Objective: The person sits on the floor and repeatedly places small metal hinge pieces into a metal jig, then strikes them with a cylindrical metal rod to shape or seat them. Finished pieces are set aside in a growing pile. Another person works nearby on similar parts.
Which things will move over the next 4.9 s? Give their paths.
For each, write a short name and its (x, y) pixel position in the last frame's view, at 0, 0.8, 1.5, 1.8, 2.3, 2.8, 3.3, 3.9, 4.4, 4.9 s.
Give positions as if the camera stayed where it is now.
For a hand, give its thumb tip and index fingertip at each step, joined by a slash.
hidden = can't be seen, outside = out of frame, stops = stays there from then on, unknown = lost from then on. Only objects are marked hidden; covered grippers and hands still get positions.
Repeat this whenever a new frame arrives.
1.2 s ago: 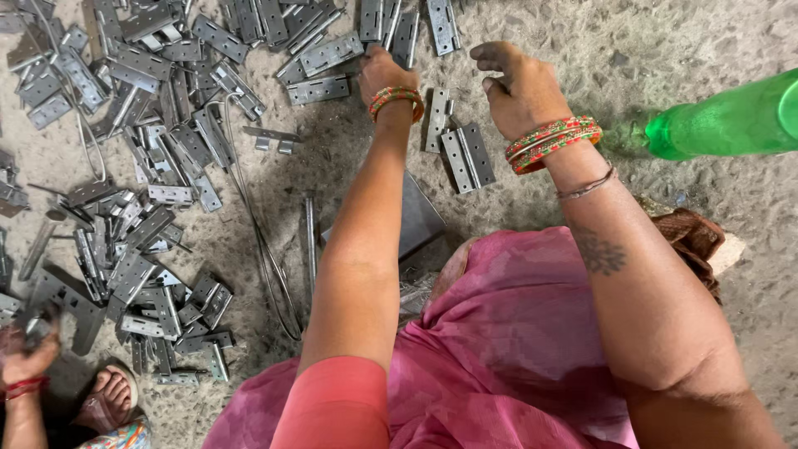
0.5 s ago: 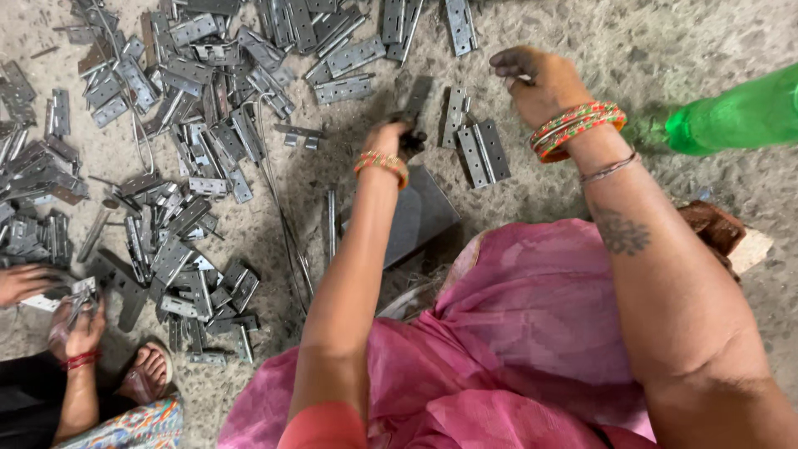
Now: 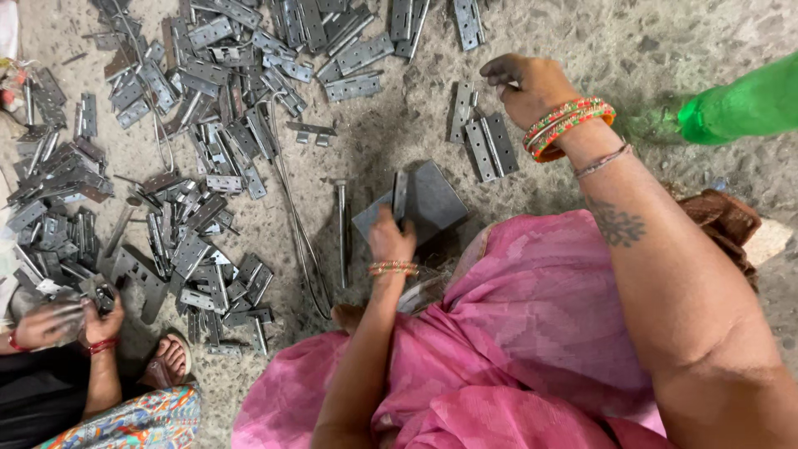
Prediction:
steel butt hinge: (400, 197) (475, 122) (515, 116) (512, 125) (508, 138) stops
single steel hinge leaf: (463, 111) (463, 111) (463, 111) (467, 98) (411, 106) (490, 76) (546, 54) stops
steel butt hinge: (353, 86) (353, 86) (353, 86) (353, 86) (353, 86) (353, 86) (353, 86) (349, 96) (352, 178) (322, 166)
left hand: (408, 216)/(392, 205) (465, 140)/(475, 132) (447, 126)/(442, 118) (472, 114)/(451, 98) (417, 111)/(406, 107) (511, 70)/(488, 66) (392, 74)/(390, 58) (370, 99)/(366, 84) (376, 200)/(359, 196) (353, 183)/(340, 180)
right hand: (507, 87)/(487, 71) (473, 121)/(474, 90) (519, 104)/(496, 80) (517, 109)/(496, 91) (517, 112)/(500, 84) outside (583, 11)/outside (511, 74)/(492, 61) (510, 74)/(490, 62) (499, 92)/(478, 83)

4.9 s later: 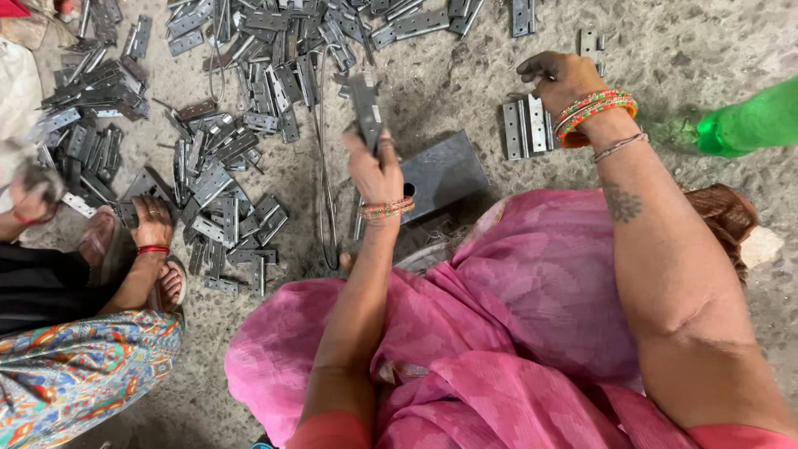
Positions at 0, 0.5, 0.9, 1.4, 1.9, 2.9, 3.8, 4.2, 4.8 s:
steel butt hinge: (367, 112) (437, 156) (455, 129) (445, 142) (441, 155) (441, 146) (445, 148) (449, 148) (535, 127)
cylindrical metal rod with head: (359, 220) (359, 220) (359, 220) (359, 220) (359, 220) (337, 186) (347, 159) (418, 172) (352, 192)
left hand: (388, 138)/(376, 134) (446, 170)/(433, 163) (454, 153)/(439, 153) (444, 164)/(447, 158) (439, 176)/(435, 164) (362, 179)/(362, 186) (391, 192)/(382, 176) (413, 198)/(408, 180) (382, 207)/(372, 208)
right hand: (540, 80)/(522, 69) (480, 121)/(484, 115) (444, 141)/(460, 127) (451, 150)/(442, 129) (453, 165)/(437, 145) (445, 149)/(433, 131) (454, 149)/(445, 136) (447, 151)/(435, 134) (535, 120)/(555, 102)

